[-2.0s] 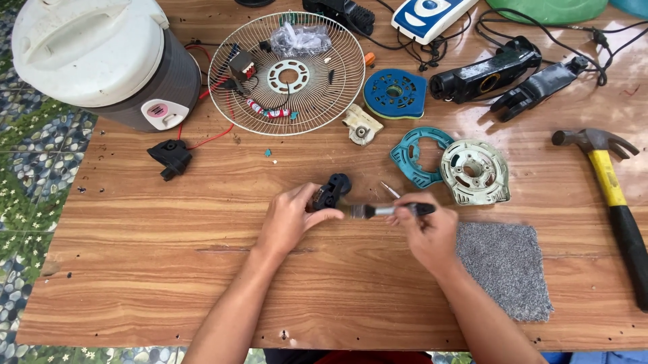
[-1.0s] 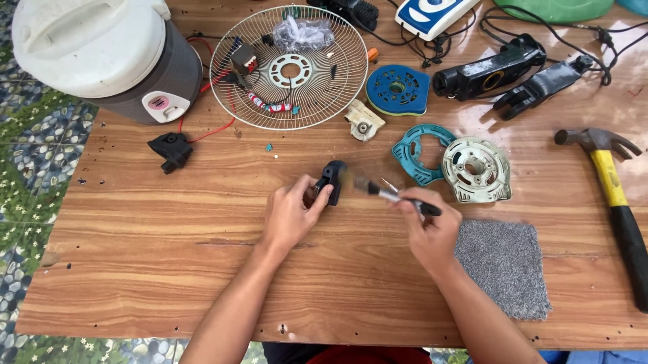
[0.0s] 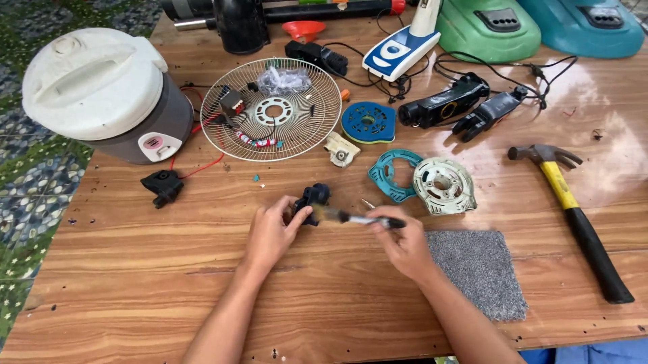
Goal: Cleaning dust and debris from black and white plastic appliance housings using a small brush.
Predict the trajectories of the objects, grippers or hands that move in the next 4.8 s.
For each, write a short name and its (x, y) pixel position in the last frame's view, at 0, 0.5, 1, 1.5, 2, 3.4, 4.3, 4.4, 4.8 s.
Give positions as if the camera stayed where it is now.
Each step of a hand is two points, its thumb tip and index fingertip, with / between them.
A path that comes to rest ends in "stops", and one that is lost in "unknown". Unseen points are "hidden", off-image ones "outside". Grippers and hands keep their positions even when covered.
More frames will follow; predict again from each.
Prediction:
small brush with black and silver handle: (360, 219) (353, 222) (357, 217) (349, 225) (354, 213) (363, 207) (366, 209) (377, 205) (377, 207)
right hand: (376, 218)/(374, 211) (363, 215)/(362, 210) (366, 215)/(363, 208) (361, 218)/(359, 210) (370, 220)/(363, 210) (377, 221)/(372, 205) (377, 225)/(373, 210) stops

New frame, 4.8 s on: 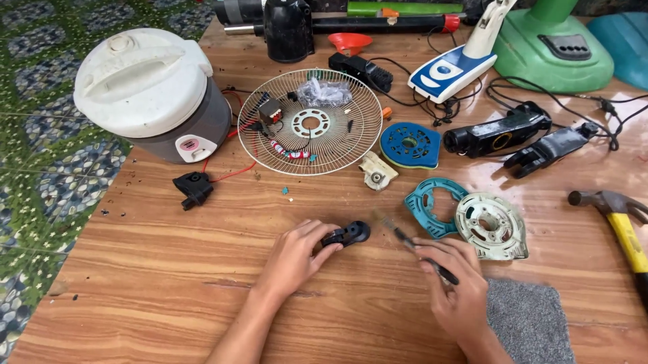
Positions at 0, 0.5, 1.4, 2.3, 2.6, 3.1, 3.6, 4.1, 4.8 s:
black plastic gearbox housing: (347, 235) (347, 234) (345, 233) (336, 220) (332, 218) (334, 216) (334, 216) (332, 219) (331, 221)
small brush with black and silver handle: (416, 248) (411, 250) (395, 247) (388, 178) (381, 184) (390, 176) (394, 174) (390, 179) (388, 182)
left hand: (339, 248)/(337, 230) (335, 247)/(334, 232) (334, 244)/(334, 229) (324, 234)/(322, 223) stops
right hand: (417, 267)/(415, 252) (420, 268)/(419, 253) (401, 257)/(397, 244) (397, 166)/(396, 165) (397, 164)/(393, 164) (395, 163)/(393, 163) (402, 161)/(398, 161) (400, 161)/(398, 161) (397, 164)/(395, 162)

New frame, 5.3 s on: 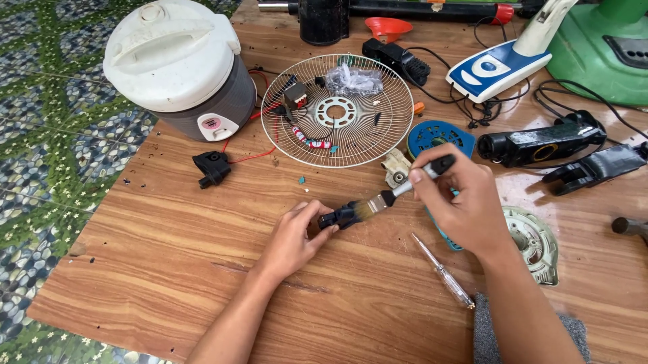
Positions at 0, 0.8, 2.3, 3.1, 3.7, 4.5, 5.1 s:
left hand: (330, 233)/(329, 219) (330, 233)/(329, 220) (334, 233)/(330, 218) (332, 234)/(328, 219) (331, 234)/(329, 220) (333, 231)/(332, 211) (316, 246)/(319, 222)
right hand: (418, 166)/(414, 167) (417, 172)/(413, 171) (423, 171)/(419, 168) (420, 175)/(411, 171) (421, 179)/(421, 170) (407, 180)/(408, 174) (422, 173)/(423, 167)

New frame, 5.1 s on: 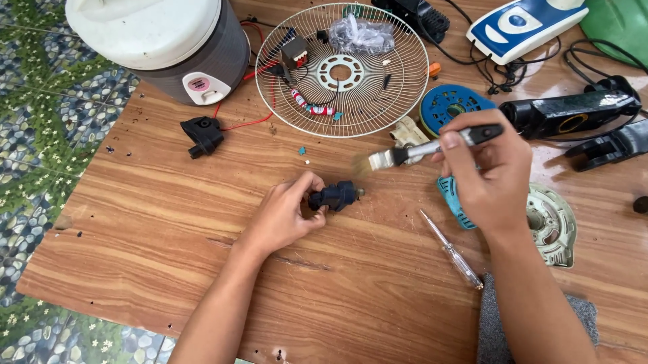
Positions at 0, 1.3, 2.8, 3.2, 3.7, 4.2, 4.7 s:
black plastic gearbox housing: (335, 196) (345, 187) (339, 189) (337, 188) stops
small brush with black and silver handle: (425, 149) (435, 139) (422, 149) (425, 149) (397, 162) (391, 169) (386, 170)
left hand: (317, 218)/(320, 193) (330, 206)/(333, 188) (326, 206)/(324, 183) (328, 202)/(327, 182) (332, 201)/(314, 149) (329, 202)/(326, 182) (329, 197)/(322, 173)
right hand: (437, 142)/(439, 134) (445, 128)/(440, 132) (430, 146)/(432, 134) (443, 141)/(446, 131) (408, 157)/(409, 147) (409, 161)/(409, 158) (407, 160)/(409, 153)

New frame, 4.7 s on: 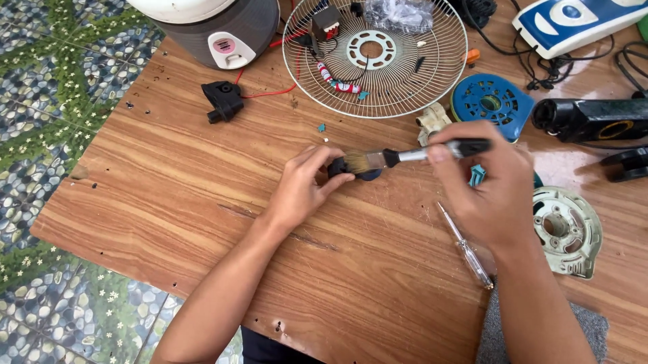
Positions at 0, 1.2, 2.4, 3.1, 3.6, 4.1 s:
small brush with black and silver handle: (416, 155) (401, 159) (428, 150) (411, 155) (405, 152) (399, 155)
left hand: (349, 177)/(345, 152) (348, 200)/(347, 136) (348, 200)/(348, 144) (346, 189)/(341, 137) (330, 159)/(329, 141) (332, 157)/(330, 137)
right hand: (440, 146)/(444, 139) (417, 146)/(414, 145) (426, 140)/(422, 143) (422, 144)/(419, 144) (411, 147)/(407, 145) (412, 146)/(410, 140)

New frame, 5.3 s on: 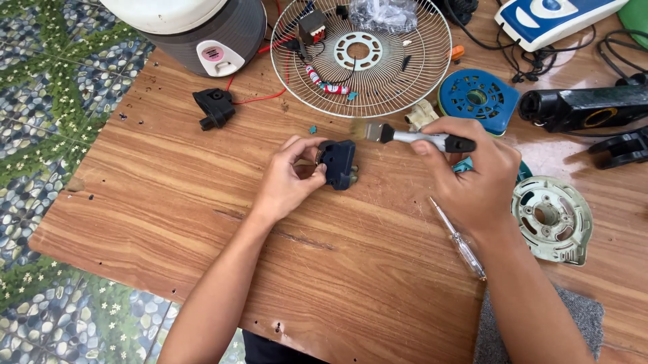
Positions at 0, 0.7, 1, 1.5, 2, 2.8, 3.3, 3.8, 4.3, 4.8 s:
black plastic gearbox housing: (337, 164) (346, 158) (349, 159) (352, 166) (352, 163) (345, 157) (341, 155) stops
small brush with black and silver handle: (411, 136) (433, 137) (428, 140) (415, 136) (388, 154) (392, 159) (389, 160) (394, 151) (391, 153) (392, 156)
left hand: (322, 168)/(324, 140) (327, 177)/(336, 162) (331, 177)/(341, 162) (334, 183)/(342, 170) (346, 194)/(334, 160) (346, 190)/(331, 136) (342, 183)/(329, 132) stops
right hand: (416, 131)/(426, 125) (445, 123)/(439, 129) (449, 123)/(442, 128) (436, 125)/(431, 125) (404, 143)/(400, 138) (404, 150)/(400, 148) (400, 152)/(398, 146) (403, 144)/(398, 138) (407, 144)/(399, 142) (406, 140)/(404, 139)

